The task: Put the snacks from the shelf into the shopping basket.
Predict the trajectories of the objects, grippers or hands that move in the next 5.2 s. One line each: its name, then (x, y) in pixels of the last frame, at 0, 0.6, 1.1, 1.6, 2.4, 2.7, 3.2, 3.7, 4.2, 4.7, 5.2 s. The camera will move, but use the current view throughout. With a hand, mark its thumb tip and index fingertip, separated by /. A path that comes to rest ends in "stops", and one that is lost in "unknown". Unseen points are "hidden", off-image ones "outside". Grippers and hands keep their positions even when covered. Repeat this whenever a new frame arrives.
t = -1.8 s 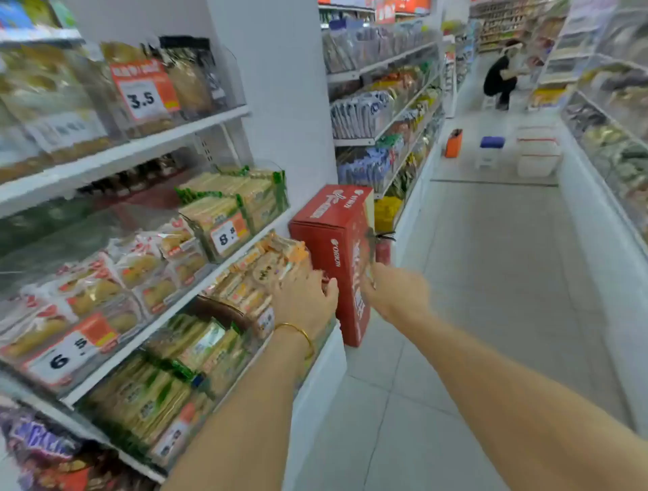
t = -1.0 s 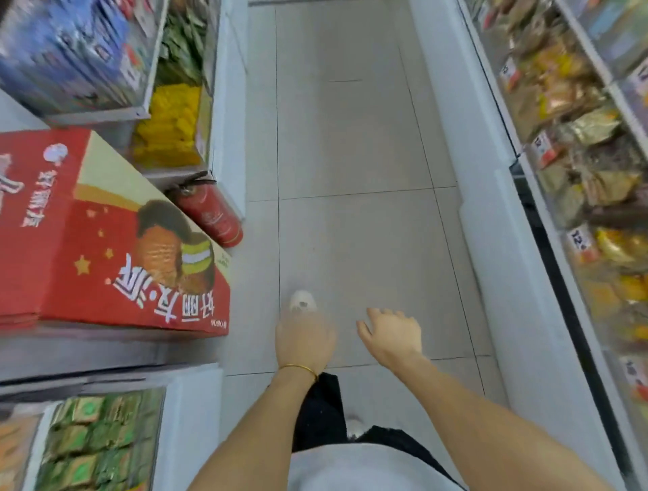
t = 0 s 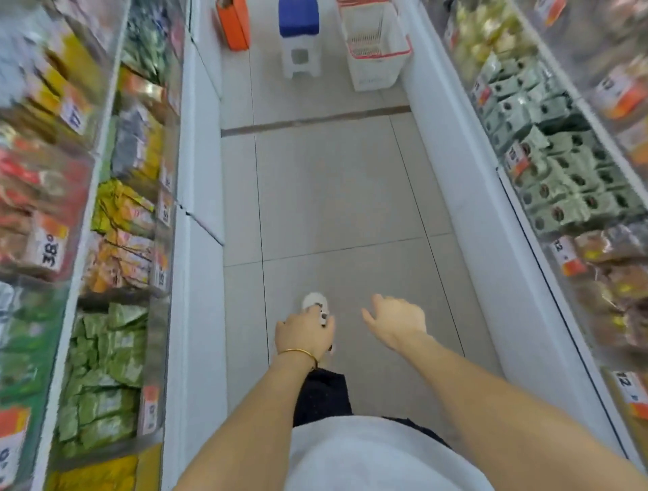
white shopping basket with orange rim: (375, 43) (375, 43) (375, 43) (375, 43) (375, 43) (375, 43) (375, 43) (368, 38) (363, 27) outside outside
left hand: (327, 316)/(320, 322) (325, 55)/(316, 65) outside outside outside outside outside (369, 1)/outside outside outside outside
right hand: (365, 305)/(379, 310) (352, 55)/(361, 68) outside outside outside outside outside (372, 2)/(376, 6) (366, 4)/(369, 8) outside outside

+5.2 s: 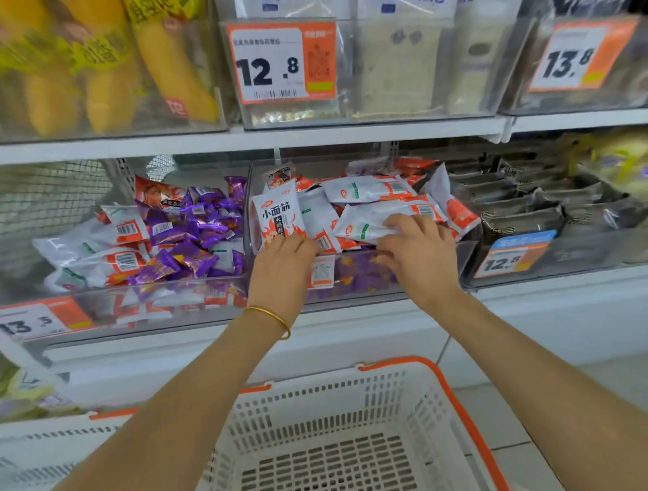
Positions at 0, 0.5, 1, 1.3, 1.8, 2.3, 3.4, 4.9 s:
clear plastic bin with 22.8 price tag: (359, 238) (368, 272) (365, 267) stops
bunch of white and orange snack packets: (370, 211) (370, 211) (369, 247) (365, 245) (349, 212) (370, 444) hidden outside
bunch of white and orange snack packets: hidden hidden hidden hidden hidden (304, 246) (304, 246) (295, 370)
bunch of white and orange snack packets: hidden hidden hidden hidden hidden (399, 210) (399, 210) (406, 303)
left hand: (299, 276)/(309, 256) (320, 313)/(312, 295) (360, 294)/(336, 210) (353, 291)/(337, 205) (333, 215)/(335, 157) (362, 451)/(361, 351) (352, 251)/(320, 176) (296, 328)/(299, 322)
right hand: (385, 274)/(387, 263) (386, 303)/(391, 287) (372, 276)/(375, 198) (357, 268)/(363, 198) (338, 214)/(342, 181) (354, 443)/(358, 363) (371, 241)/(375, 159) (454, 364)/(431, 318)

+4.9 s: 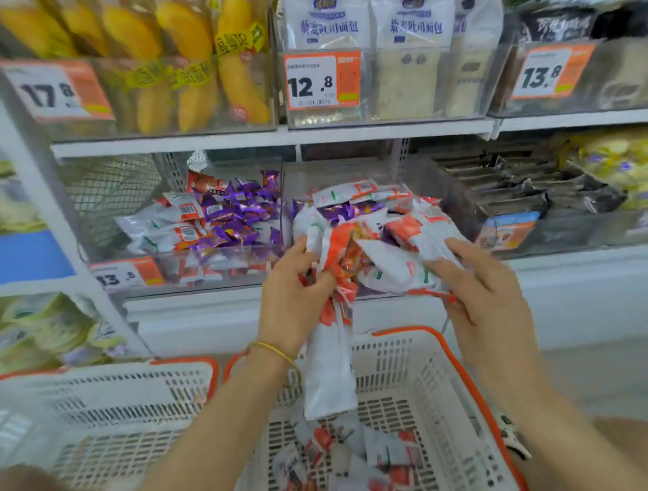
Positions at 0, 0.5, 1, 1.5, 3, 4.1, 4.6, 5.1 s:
bunch of white and orange snack packets: (330, 299) (335, 386) hidden hidden hidden hidden hidden hidden
bunch of white and orange snack packets: (410, 253) (396, 397) hidden hidden hidden hidden hidden hidden
bunch of white and orange snack packets: hidden (434, 228) (430, 217) (436, 188) hidden hidden hidden hidden
bunch of white and orange snack packets: hidden (408, 239) (408, 239) (408, 239) (397, 210) (383, 410) hidden hidden
left hand: (332, 267)/(332, 268) (327, 409)/(338, 397) (384, 244)/(373, 219) (389, 262)/(382, 235) (369, 244)/(374, 239) (360, 356)/(371, 353) (351, 240)/(335, 184) (337, 233)/(335, 192)
right hand: (445, 297)/(428, 260) (425, 409)/(408, 384) (415, 231)/(429, 193) (430, 207)/(443, 168) (409, 226)/(404, 199) (391, 392)/(379, 349) (358, 228)/(369, 188) (358, 228)/(365, 197)

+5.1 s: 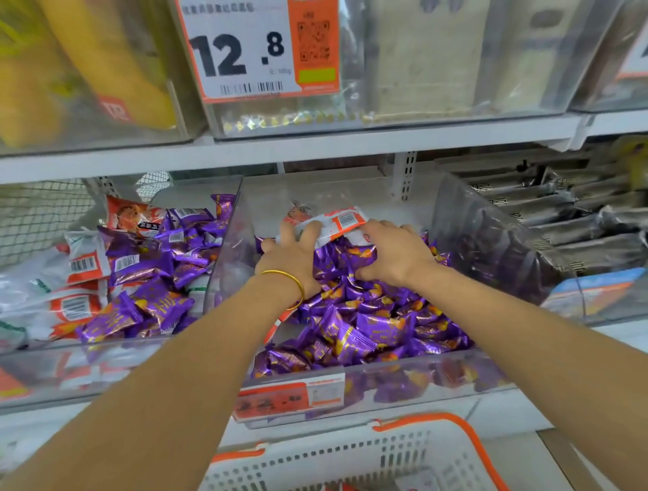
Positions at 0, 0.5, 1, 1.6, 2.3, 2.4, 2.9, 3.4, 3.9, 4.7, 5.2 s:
bunch of white packets and purple candies: (336, 233) (362, 195) outside hidden hidden hidden hidden hidden hidden hidden hidden
handful of purple candies: hidden hidden (339, 314) (354, 268) (346, 264) (347, 262) (360, 224) outside hidden hidden hidden
handful of purple candies: hidden hidden hidden hidden hidden hidden hidden (300, 334) (333, 271) (332, 249) (408, 319)
left hand: (319, 284)/(315, 223) (327, 220)/(328, 170) outside (343, 316)/(311, 229) (352, 322)/(331, 234) (351, 319)/(332, 235) (364, 261)/(343, 202) outside/(391, 459) (325, 300)/(292, 233) (334, 287)/(315, 234) (405, 366)/(384, 221)
right hand: (351, 274)/(361, 228) (381, 237)/(391, 191) outside (372, 297)/(384, 219) (345, 301)/(344, 229) (344, 295)/(345, 232) (353, 243)/(346, 196) outside (356, 295)/(359, 233) (337, 289)/(328, 230) (400, 387)/(376, 226)

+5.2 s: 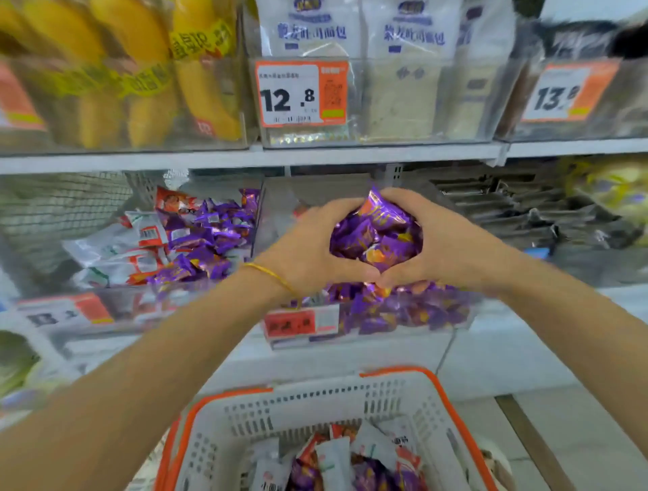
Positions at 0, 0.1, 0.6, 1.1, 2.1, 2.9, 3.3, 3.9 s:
handful of purple candies: (376, 235) (379, 335) hidden hidden hidden hidden hidden hidden
handful of purple candies: hidden hidden (344, 282) (339, 279) (334, 199) hidden hidden hidden
handful of purple candies: hidden hidden (394, 277) (385, 278) (437, 220) hidden hidden hidden
handful of purple candies: hidden hidden hidden hidden (360, 256) (360, 256) (350, 252) (347, 258)
left hand: (378, 282)/(370, 204) (384, 372)/(371, 271) (342, 306)/(333, 275) (343, 312)/(329, 256) (351, 221)/(348, 183) (349, 258)/(337, 218) (343, 278)/(330, 233) (333, 282)/(334, 248)
right hand: (375, 291)/(365, 205) (379, 384)/(365, 277) (401, 320)/(393, 295) (391, 309)/(377, 257) (419, 255)/(419, 198) (370, 269)/(374, 227) (361, 275)/(356, 237) (358, 287)/(348, 247)

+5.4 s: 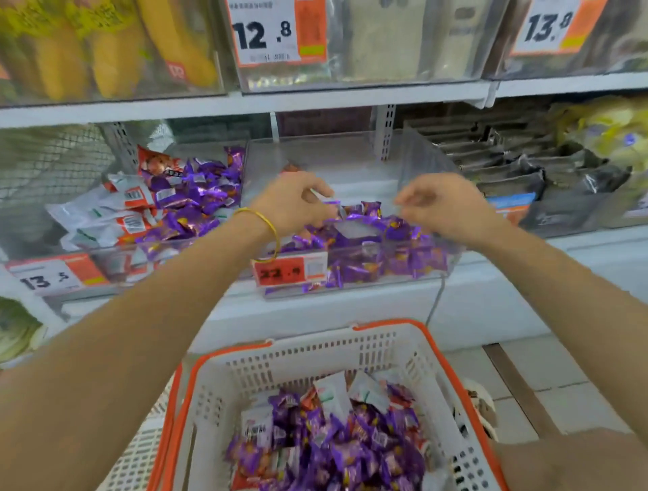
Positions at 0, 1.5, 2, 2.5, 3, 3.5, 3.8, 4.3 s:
handful of purple candies: (359, 253) (344, 212) (361, 333) hidden hidden hidden hidden hidden
handful of purple candies: hidden hidden (357, 209) (357, 209) (357, 209) (354, 209) (359, 209) (361, 183)
left hand: (337, 210)/(330, 195) (317, 224)/(324, 203) (308, 372)/(317, 328) (305, 351)/(329, 321) (312, 241)/(312, 237) (330, 205)/(321, 185) (361, 218)/(352, 195) (353, 186)/(347, 169)
right hand: (401, 215)/(395, 204) (350, 228)/(353, 207) (388, 360)/(397, 322) (396, 221)/(380, 208) (362, 279)/(367, 267) (373, 231)/(366, 184) (363, 230)/(357, 202) (371, 206)/(378, 181)

